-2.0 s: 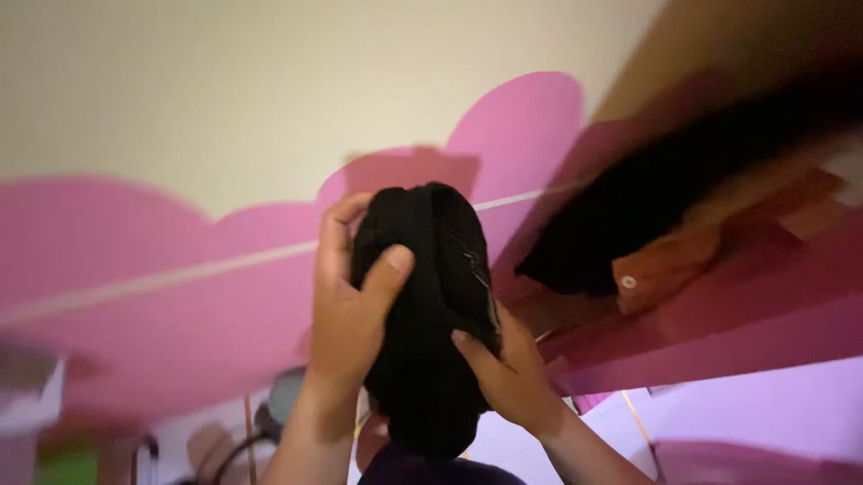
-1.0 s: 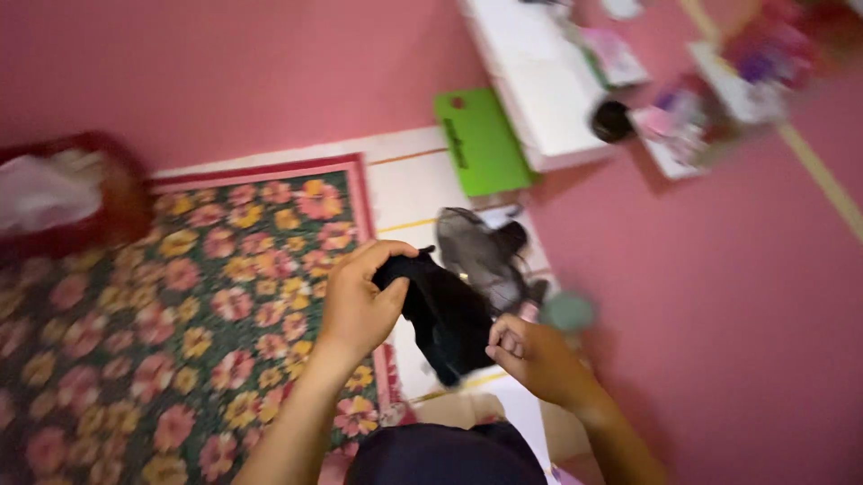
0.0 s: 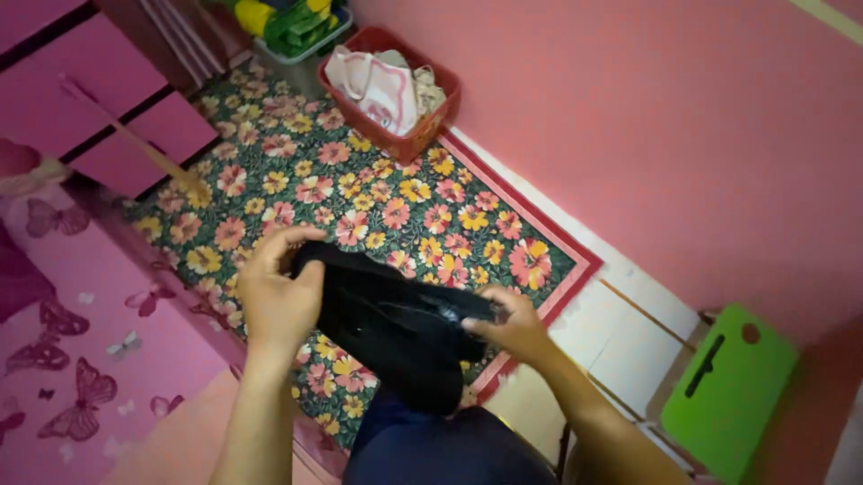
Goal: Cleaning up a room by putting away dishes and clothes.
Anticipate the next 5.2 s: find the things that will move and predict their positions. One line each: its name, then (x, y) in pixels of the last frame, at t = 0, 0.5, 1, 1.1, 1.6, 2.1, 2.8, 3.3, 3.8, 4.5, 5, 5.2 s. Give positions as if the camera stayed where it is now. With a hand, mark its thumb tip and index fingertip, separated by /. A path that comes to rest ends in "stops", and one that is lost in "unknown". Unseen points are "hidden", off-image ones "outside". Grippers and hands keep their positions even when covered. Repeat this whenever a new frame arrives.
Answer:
black garment: (398, 323) (402, 187) (421, 144) (417, 140) (422, 83) (432, 37) (412, 45) (395, 54) (395, 54) hidden hidden hidden
left hand: (316, 261)/(325, 236) (284, 100)/(293, 83) (344, 38)/(344, 26) (343, 23)/(346, 13) outside outside outside outside outside (480, 55)/(527, 53) (479, 221)/(530, 245) (558, 266)/(569, 311)
right hand: (466, 325)/(473, 310) (455, 144)/(469, 141) (484, 77)/(491, 76) (496, 69)/(499, 58) (399, 5)/outside outside outside (438, 24)/(441, 18) outside (452, 97)/(480, 116) (448, 230)/(466, 277) (448, 295)/(472, 355)

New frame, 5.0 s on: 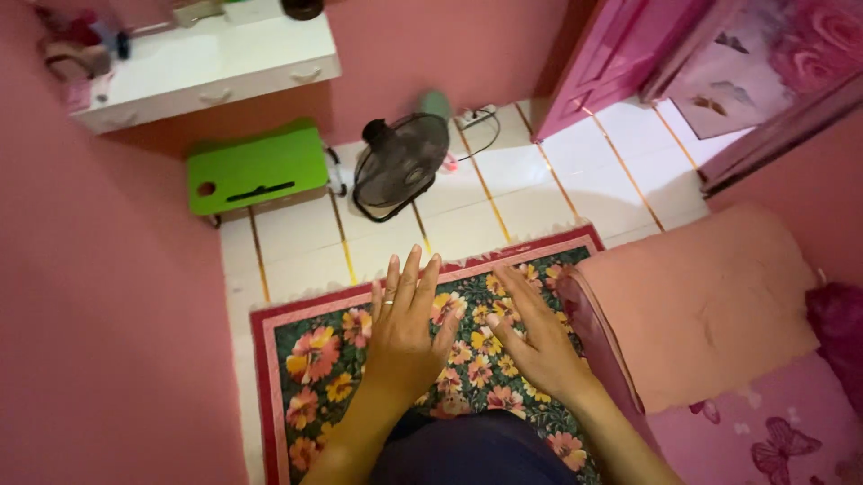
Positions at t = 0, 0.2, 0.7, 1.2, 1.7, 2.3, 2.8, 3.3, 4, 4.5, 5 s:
left hand: (459, 311)/(434, 258) (428, 225)/(433, 200) (405, 65)/(442, 68) (521, 21)/outside outside outside outside outside outside outside outside
right hand: (491, 320)/(498, 269) (545, 242)/(527, 210) (557, 130)/(553, 120) (548, 63)/(579, 26) outside outside outside outside outside outside outside

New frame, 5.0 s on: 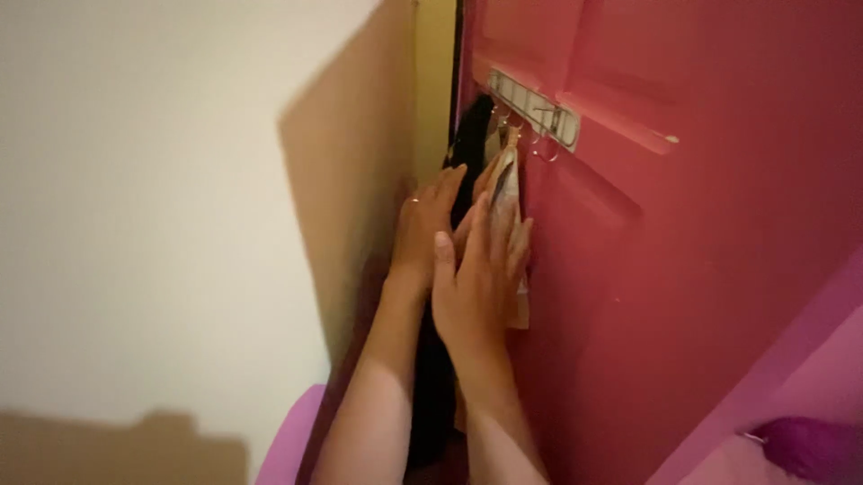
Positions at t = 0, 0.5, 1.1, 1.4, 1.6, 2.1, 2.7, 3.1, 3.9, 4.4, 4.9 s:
orange shorts with white lining: (502, 236) (487, 224) (482, 209) (468, 216) (445, 259) (459, 424) outside outside outside hidden hidden
left hand: (466, 204)/(457, 163) (504, 182)/(495, 157) (480, 132)/(476, 137) (453, 158)/(452, 160) (421, 221)/(423, 222) (378, 400)/(377, 390) outside outside outside outside unknown
right hand: (442, 235)/(490, 193) (453, 222)/(500, 185) (465, 217)/(502, 186) (458, 229)/(493, 198) (437, 268)/(466, 233) outside/(436, 388) outside outside outside unknown

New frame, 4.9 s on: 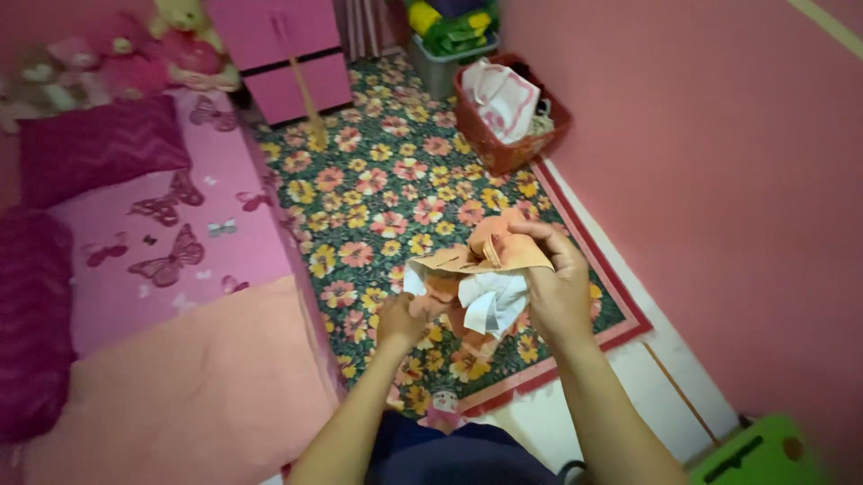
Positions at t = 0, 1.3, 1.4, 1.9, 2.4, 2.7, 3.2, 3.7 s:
orange shorts with white lining: (472, 283) (441, 137) (449, 120) (513, 32) outside outside outside (525, 4)
left hand: (423, 309)/(411, 294) (472, 114)/(474, 120) (486, 104)/(485, 111) (535, 33)/(539, 23) outside outside outside (532, 11)/(524, 4)
right hand: (519, 254)/(513, 226) (492, 132)/(485, 137) (485, 116)/(485, 116) (519, 64)/(531, 45) outside outside outside (543, 5)/outside

